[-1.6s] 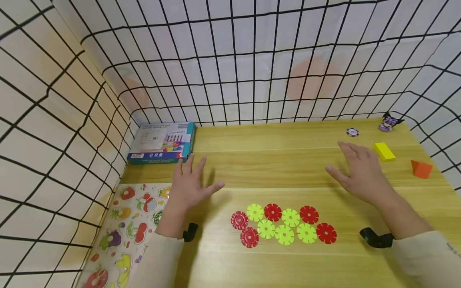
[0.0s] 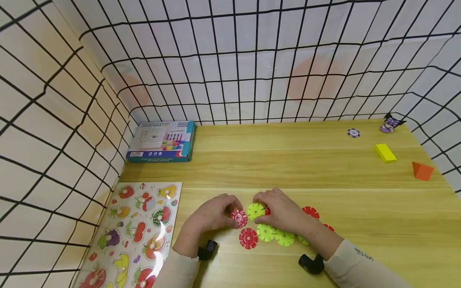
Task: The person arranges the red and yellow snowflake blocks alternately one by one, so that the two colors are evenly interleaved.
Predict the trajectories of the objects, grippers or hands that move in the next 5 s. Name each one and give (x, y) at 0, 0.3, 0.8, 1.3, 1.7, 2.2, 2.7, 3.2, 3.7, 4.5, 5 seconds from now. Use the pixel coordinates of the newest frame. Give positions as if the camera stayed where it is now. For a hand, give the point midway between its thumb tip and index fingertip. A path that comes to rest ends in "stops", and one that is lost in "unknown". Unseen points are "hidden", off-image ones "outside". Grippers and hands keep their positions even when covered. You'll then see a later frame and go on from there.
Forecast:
red snowflake block: (239, 218) (240, 218) (241, 217) (239, 214) (226, 206) (198, 192) (197, 193) (196, 192) (196, 192) (195, 190) hidden
yellow snowflake block: (256, 211) (255, 209) (256, 209) (255, 208) (253, 206) (237, 200) (218, 195) (213, 192) stops
left hand: (243, 217) (243, 214) (244, 214) (243, 214) (230, 202) (203, 189) (203, 193) (202, 192) (202, 192) (209, 190) (220, 190)
right hand: (257, 212) (256, 210) (256, 209) (256, 208) (254, 205) (237, 198) (219, 193) (216, 191) (216, 193) (219, 189) (243, 183)

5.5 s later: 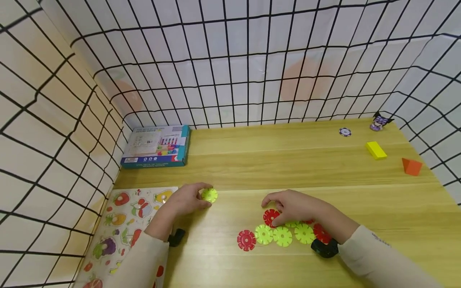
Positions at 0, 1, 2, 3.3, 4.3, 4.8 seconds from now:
red snowflake block: (272, 217) (271, 215) (247, 196) (227, 193) stops
left hand: (216, 195) (215, 196) (215, 195) (215, 195) (233, 196) (233, 196)
right hand: (270, 216) (273, 217) (250, 193) (232, 192) (255, 228) (262, 237)

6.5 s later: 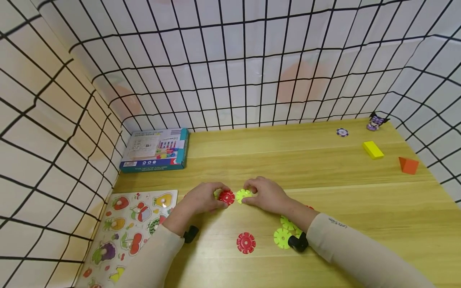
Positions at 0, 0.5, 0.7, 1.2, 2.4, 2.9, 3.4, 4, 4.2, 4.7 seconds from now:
red snowflake block: (308, 212) (308, 212) (308, 212) (308, 212) (307, 212) (285, 196) (264, 195) stops
left hand: (232, 198) (232, 198) (233, 198) (246, 195) (247, 197) (247, 197) (247, 197) (247, 197) (248, 197) (266, 196)
right hand: (246, 196) (252, 188) (266, 185) (307, 210) (308, 209) (288, 190) (266, 192) (268, 193) (272, 196) (289, 217)

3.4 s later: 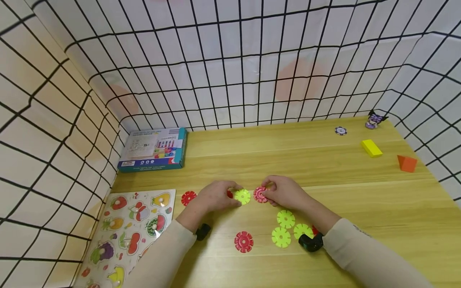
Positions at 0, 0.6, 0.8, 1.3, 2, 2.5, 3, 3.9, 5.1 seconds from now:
yellow snowflake block: (286, 218) (286, 218) (286, 218) (286, 218) (290, 217) (285, 191) (279, 195) (285, 199) (285, 199)
red snowflake block: (316, 230) (316, 230) (316, 230) (316, 230) (316, 230) (316, 230) (316, 230) (316, 230) (326, 231)
left hand: (245, 196) (245, 196) (246, 196) (263, 195) (266, 197) (266, 197) (265, 196) (277, 195) (287, 196)
right hand: (264, 191) (266, 192) (269, 195) (287, 215) (291, 214) (287, 187) (283, 192) (310, 204) (325, 229)

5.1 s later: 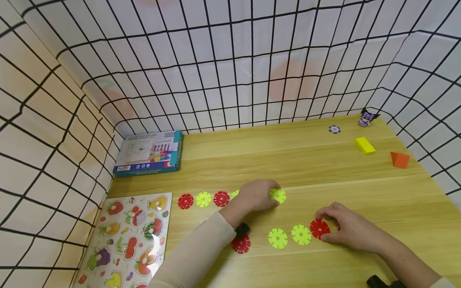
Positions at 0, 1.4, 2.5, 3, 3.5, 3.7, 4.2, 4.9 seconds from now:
red snowflake block: (320, 229) (297, 195) stops
yellow snowflake block: (301, 234) (301, 234) (301, 234) (302, 234) (303, 232) (307, 228) (323, 192) (317, 192)
left hand: (282, 195) (283, 196) (283, 196) (298, 194) (302, 195) stops
right hand: (321, 227) (300, 191) (303, 234) (305, 235) (306, 232) (311, 224) (325, 189) (319, 189)

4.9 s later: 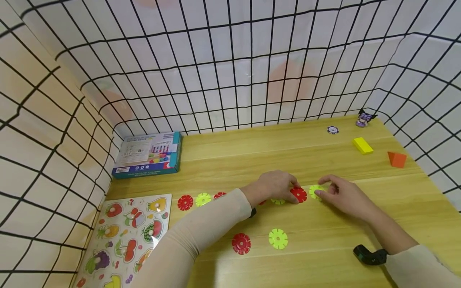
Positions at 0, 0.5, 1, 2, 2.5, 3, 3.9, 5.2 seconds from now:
red snowflake block: (241, 243) (241, 243) (243, 248) (256, 258) (273, 263) (346, 202) (337, 190) (338, 190)
left hand: (301, 195) (301, 195) (301, 195) (302, 195) (315, 193) (321, 193) stops
right hand: (318, 189) (267, 244) (250, 248) (258, 259) (275, 259) (348, 195) (339, 186) (277, 244)

